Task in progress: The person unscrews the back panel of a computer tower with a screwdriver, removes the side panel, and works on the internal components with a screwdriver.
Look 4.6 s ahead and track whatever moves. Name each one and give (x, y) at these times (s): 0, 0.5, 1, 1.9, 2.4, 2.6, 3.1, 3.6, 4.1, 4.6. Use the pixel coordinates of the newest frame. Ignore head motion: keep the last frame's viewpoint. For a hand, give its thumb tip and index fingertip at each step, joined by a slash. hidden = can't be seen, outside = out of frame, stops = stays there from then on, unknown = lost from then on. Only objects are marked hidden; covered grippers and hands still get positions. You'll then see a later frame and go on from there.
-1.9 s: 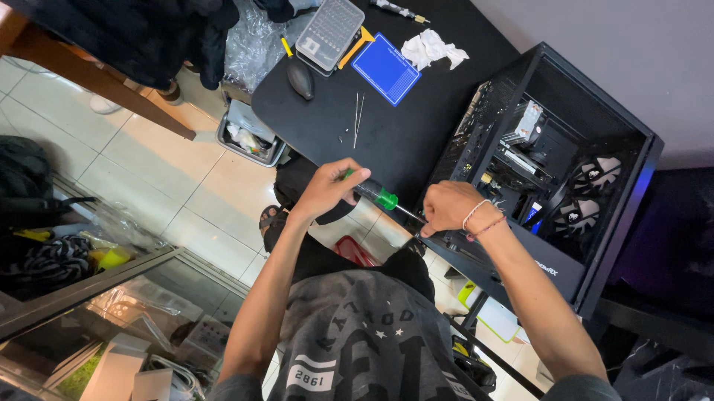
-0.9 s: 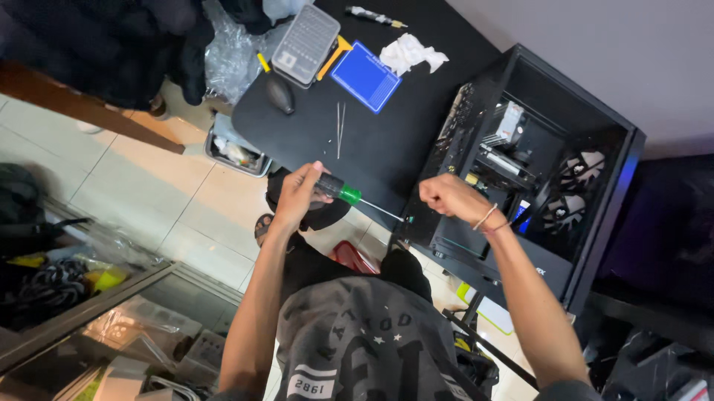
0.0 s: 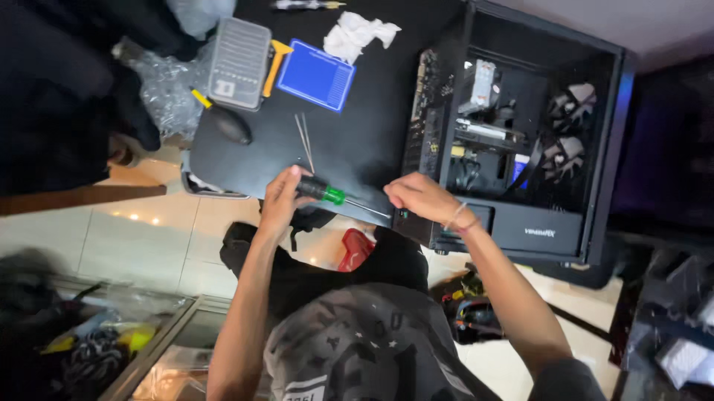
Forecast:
green and black screwdriver: (334, 195) (342, 207) (349, 210) (349, 216) (351, 216) (354, 214) (354, 216) stops
left hand: (296, 164)/(310, 170) (311, 186)/(321, 186) (319, 194)/(330, 192) (320, 205)/(328, 199) (327, 203)/(330, 206) (329, 200)/(333, 203) (338, 224)/(336, 204) (340, 221)/(338, 207) (336, 229)/(329, 208) (331, 226)/(326, 208)
right hand: (390, 190)/(399, 202) (381, 219)/(379, 215) (383, 224)/(386, 221) (381, 227)/(387, 223) (386, 228)/(390, 225) (385, 225)/(389, 221) (400, 225)/(416, 234) (400, 229)/(414, 237) stops

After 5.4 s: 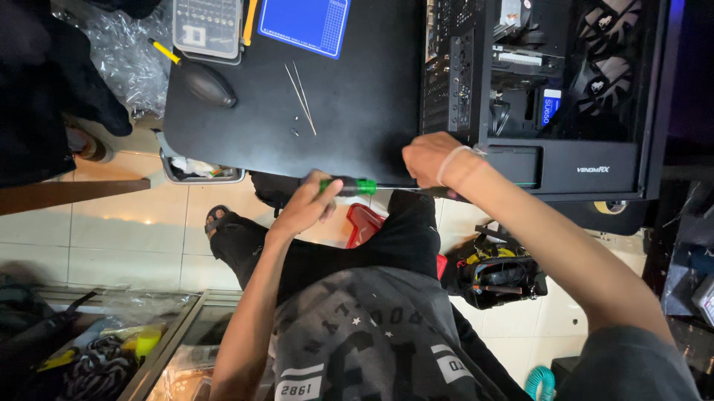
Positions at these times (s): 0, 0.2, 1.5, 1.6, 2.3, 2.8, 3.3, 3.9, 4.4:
green and black screwdriver: (366, 187) (365, 192) (368, 189) (366, 190) (366, 185) (364, 185) (363, 189) (335, 173) (341, 179)
left hand: (339, 185)/(333, 203) (343, 177)/(335, 207) (337, 200)/(341, 184) (334, 201)/(340, 189) (337, 195)/(334, 176) (338, 190)/(332, 183) (333, 181)/(331, 184) (306, 176)/(314, 201) (311, 180)/(318, 203)
right hand: (421, 177)/(423, 179) (421, 182)/(419, 177) (415, 178)/(418, 178) (416, 180)/(418, 177) (417, 174)/(420, 181) (419, 180)/(419, 182) (421, 186)/(413, 177) (421, 194)/(411, 182) (422, 194)/(413, 184)

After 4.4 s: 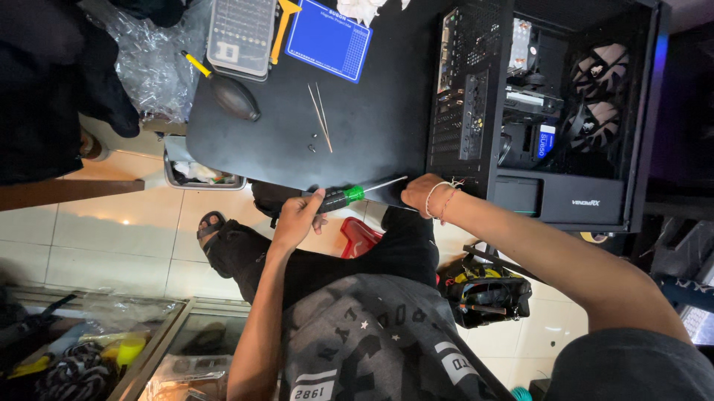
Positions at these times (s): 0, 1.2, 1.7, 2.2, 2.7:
green and black screwdriver: (354, 194) (356, 202) (357, 209) (327, 197) (310, 184)
small black screw: hidden hidden hidden (400, 183) (390, 164)
left hand: (324, 193)/(329, 216) (325, 197)/(326, 220) (328, 202)/(327, 224) (296, 190)/(296, 216) (278, 186)/(286, 212)
right hand: (424, 212)/(415, 202) (426, 210)/(424, 208) (421, 200)/(422, 203) (415, 176)/(404, 170) (389, 159)/(383, 141)

